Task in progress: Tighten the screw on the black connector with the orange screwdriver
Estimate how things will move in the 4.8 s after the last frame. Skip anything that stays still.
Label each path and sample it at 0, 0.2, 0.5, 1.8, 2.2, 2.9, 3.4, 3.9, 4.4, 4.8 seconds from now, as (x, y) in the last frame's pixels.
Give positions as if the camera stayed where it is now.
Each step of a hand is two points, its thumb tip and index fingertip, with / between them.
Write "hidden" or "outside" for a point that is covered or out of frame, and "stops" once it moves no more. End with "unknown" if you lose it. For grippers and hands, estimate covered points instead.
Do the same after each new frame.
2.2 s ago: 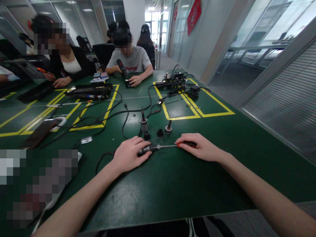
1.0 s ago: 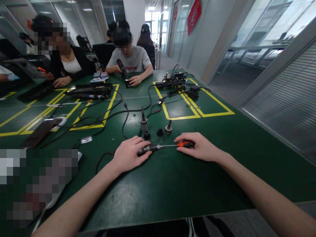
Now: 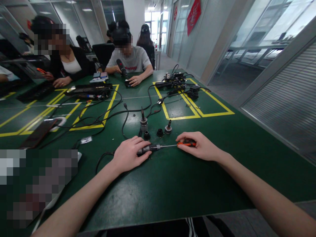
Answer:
right hand: (177, 146)/(176, 145) (178, 143)/(177, 147) (177, 146)/(177, 145) (178, 143)/(180, 151) (177, 146)/(179, 150) (177, 145)/(177, 150) (177, 144)/(179, 152) (176, 146)/(177, 150) (176, 148)/(176, 148) (178, 148)/(174, 146)

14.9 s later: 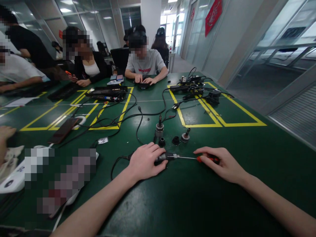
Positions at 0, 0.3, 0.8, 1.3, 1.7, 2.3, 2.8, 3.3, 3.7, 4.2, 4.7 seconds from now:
right hand: (197, 156)/(192, 156) (197, 159)/(193, 154) (197, 154)/(193, 153) (197, 152)/(195, 155) (196, 151)/(190, 154) (194, 152)/(190, 150) (195, 149)/(191, 145) (194, 156)/(193, 154) (195, 158)/(192, 156) (194, 162)/(191, 158) (195, 162)/(189, 157)

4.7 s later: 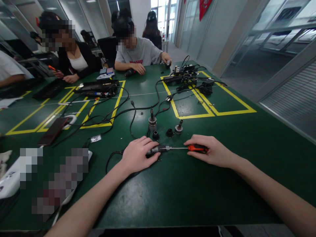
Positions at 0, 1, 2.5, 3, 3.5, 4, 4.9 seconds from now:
right hand: (188, 152)/(183, 148) (190, 147)/(182, 145) (189, 146)/(183, 144) (190, 147)/(184, 142) (189, 147)/(183, 143) (190, 145)/(184, 142) (190, 144)/(183, 145)

